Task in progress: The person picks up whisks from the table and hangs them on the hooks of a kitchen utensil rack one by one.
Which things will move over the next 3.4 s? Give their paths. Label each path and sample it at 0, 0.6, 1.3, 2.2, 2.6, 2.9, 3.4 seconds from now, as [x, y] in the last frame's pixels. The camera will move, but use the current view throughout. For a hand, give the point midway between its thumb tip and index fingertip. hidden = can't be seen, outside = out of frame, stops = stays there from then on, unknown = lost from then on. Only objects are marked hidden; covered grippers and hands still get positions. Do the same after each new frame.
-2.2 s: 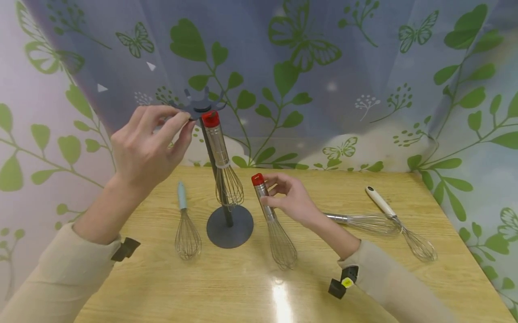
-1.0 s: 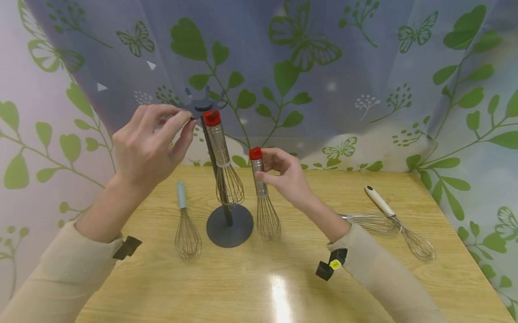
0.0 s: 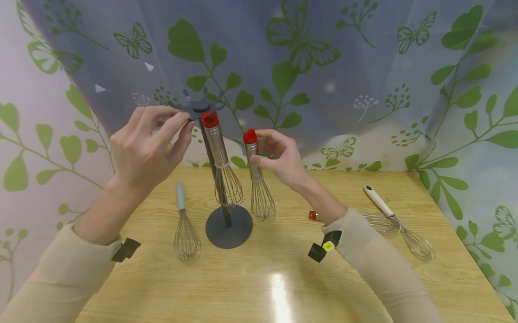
steel whisk with red cap: [257, 177] [256, 166] [256, 157] [252, 152] [251, 153] [251, 152] [255, 151]
right hand: [251, 149] [251, 138] [251, 127] [243, 120] [238, 120] stops

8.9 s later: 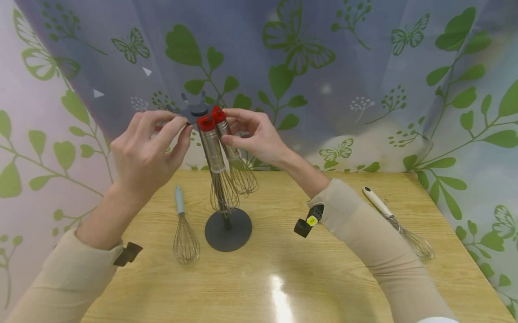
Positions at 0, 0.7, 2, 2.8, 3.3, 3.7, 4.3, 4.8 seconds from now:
steel whisk with red cap: [232, 153] [231, 155] [229, 157] [229, 157] [231, 159] [233, 161] stops
right hand: [223, 129] [224, 132] [225, 114] [225, 114] [227, 116] [231, 117] [230, 120] [231, 122]

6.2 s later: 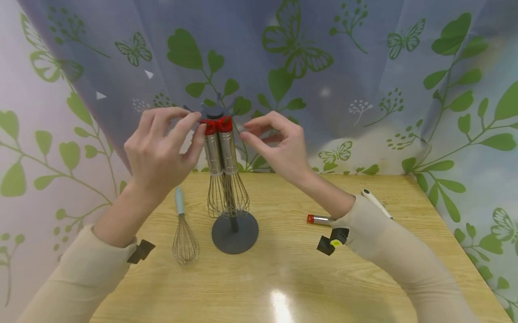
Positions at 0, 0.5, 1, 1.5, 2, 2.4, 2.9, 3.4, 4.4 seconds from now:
steel whisk with red cap: [325, 221] [325, 221] [325, 221] [325, 221] [325, 221] [325, 221] [325, 221] [325, 221] [346, 223]
right hand: [246, 135] [259, 144] [272, 158] [287, 165] [297, 173] [302, 180] [306, 189] [309, 196] [314, 212]

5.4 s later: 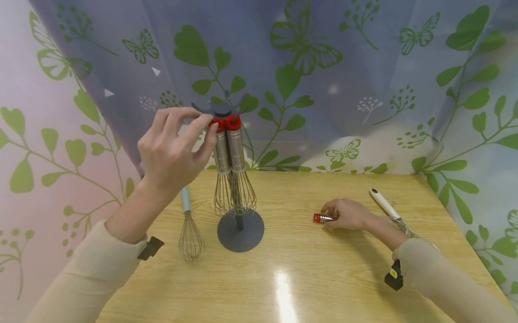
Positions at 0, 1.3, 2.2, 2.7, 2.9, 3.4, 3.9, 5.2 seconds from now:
steel whisk with red cap: [356, 224] [356, 224] [350, 222] [344, 217] [343, 216] [340, 215] [335, 214] [320, 205]
right hand: [320, 216] [321, 218] [315, 210] [313, 203] [312, 201] [308, 199] [307, 194] [300, 184]

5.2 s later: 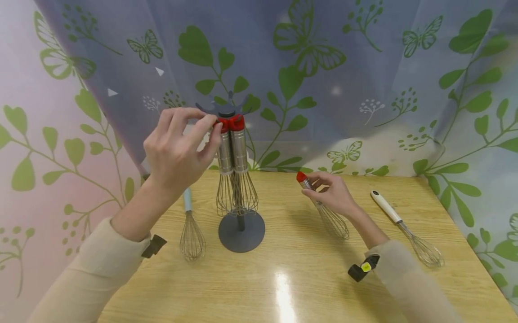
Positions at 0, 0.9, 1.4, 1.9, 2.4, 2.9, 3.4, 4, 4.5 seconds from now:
steel whisk with red cap: [321, 205] [309, 197] [303, 193] [296, 188] [289, 179] [286, 175] [282, 172] [277, 168] [273, 162]
right hand: [302, 185] [294, 174] [289, 169] [284, 162] [280, 154] [278, 148] [273, 145] [267, 139] [264, 132]

